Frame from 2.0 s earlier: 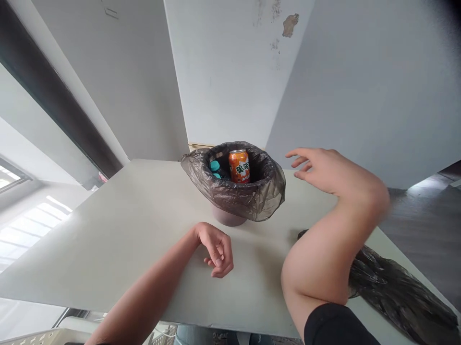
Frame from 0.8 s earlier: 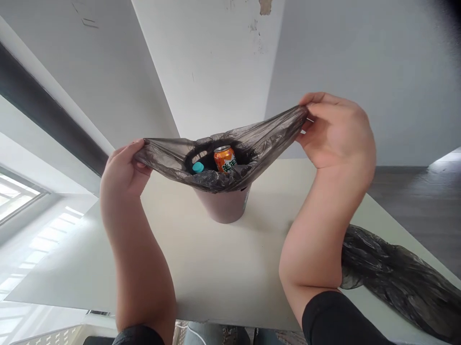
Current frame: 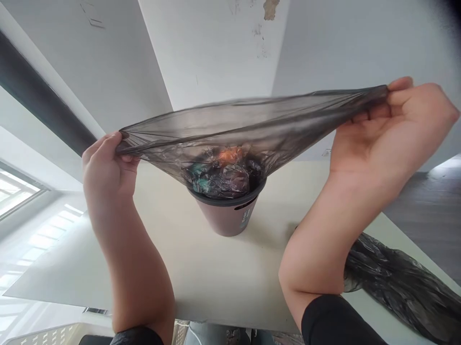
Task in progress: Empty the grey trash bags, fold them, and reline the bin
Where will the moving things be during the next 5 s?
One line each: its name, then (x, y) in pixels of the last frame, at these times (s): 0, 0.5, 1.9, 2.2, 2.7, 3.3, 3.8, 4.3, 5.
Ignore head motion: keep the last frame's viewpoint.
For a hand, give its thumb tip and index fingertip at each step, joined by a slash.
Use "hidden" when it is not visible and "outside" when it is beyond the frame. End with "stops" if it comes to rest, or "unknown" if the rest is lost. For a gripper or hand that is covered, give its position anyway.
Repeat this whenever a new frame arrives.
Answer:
grey trash bag with bottles and cans: (229, 153) (227, 153) (221, 171) (218, 177) (218, 167) (226, 164) (223, 166) (216, 172) (220, 179)
left hand: (126, 138)/(125, 143) (116, 129)/(119, 129) (187, 141)/(185, 134) (201, 143)/(197, 139) (154, 120)/(159, 131) (203, 171)/(200, 158) (193, 137)/(198, 139) (154, 116)/(171, 133) (208, 151)/(215, 150)
right hand: (379, 109)/(397, 108) (333, 108)/(355, 85) (241, 129)/(229, 123) (211, 133)/(217, 141) (281, 73)/(279, 114) (300, 103)/(282, 114) (258, 161)/(245, 140) (277, 120)/(254, 141) (221, 138)/(223, 143)

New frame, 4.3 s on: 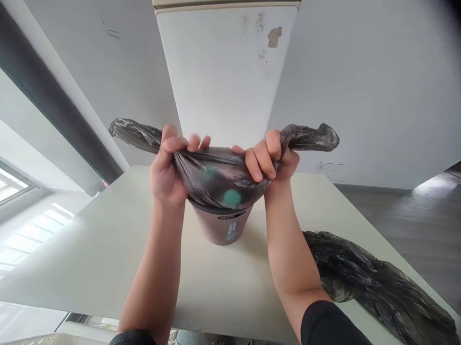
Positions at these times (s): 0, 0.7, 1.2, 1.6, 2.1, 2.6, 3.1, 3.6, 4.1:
grey trash bag with bottles and cans: (223, 177) (225, 184) (222, 187) (222, 183) (222, 184) (222, 176) (222, 187) (227, 183) (221, 184)
left hand: (175, 125)/(186, 139) (217, 158)/(223, 157) (228, 164)/(231, 164) (220, 156)/(217, 154) (200, 139)/(207, 147) (220, 147)/(213, 146) (214, 147)/(212, 147) (225, 164)/(215, 179) (221, 160)/(213, 165)
right hand: (282, 136)/(259, 152) (230, 147)/(231, 152) unknown

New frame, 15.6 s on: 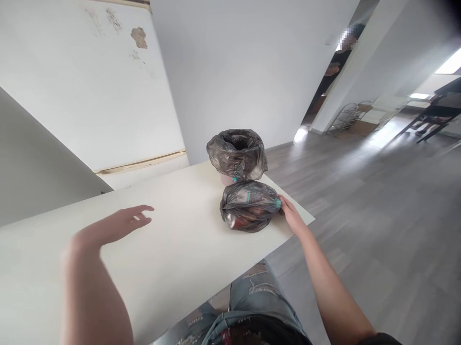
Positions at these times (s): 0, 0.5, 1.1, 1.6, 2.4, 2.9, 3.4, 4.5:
grey trash bag with bottles and cans: (249, 206) (198, 210) (170, 208) (175, 203) (175, 199) stops
left hand: (149, 219)/(149, 212) (162, 205)/(167, 207) (142, 208)/(145, 204) (157, 211)/(156, 208) (175, 221)/(156, 209) (176, 219)/(170, 214) (175, 223)/(175, 221) (181, 224)/(181, 220)
right hand: (280, 197)/(271, 196) (216, 222)/(221, 220) (195, 208)/(189, 206) (192, 212)/(192, 212) (197, 197)/(199, 197) (189, 218)/(188, 215) (191, 214)/(189, 215) (195, 205)/(201, 204)

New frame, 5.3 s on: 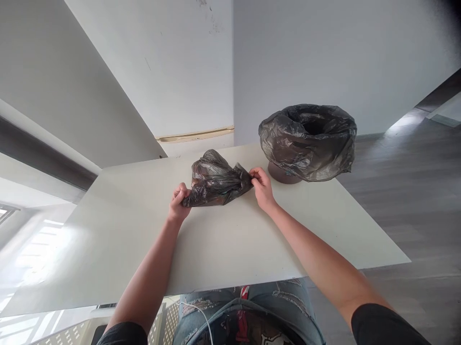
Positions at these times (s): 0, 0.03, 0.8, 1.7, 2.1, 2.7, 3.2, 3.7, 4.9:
grey trash bag with bottles and cans: (216, 181) (216, 181) (215, 201) (216, 200) (218, 201) (220, 199) (218, 202) (220, 213) (220, 213)
clear water bottle with teal cap: (219, 172) (219, 172) (219, 172) (219, 172) (214, 184) (234, 182) (251, 219) (206, 188) (180, 181)
left hand: (183, 190)/(181, 197) (181, 193)/(180, 199) (207, 191)/(207, 183) (205, 189)/(209, 187) (206, 189)/(210, 188) (197, 184)/(201, 182) (194, 186)/(195, 183) (174, 181)/(198, 184) (168, 186)/(191, 181)
right hand: (251, 179)/(250, 177) (252, 179)/(250, 178) (241, 208)/(248, 213) (236, 198)/(222, 188) (231, 200)/(225, 195) (263, 176)/(260, 172) (266, 165)/(261, 174) (240, 183)/(242, 179) (242, 184)/(240, 174)

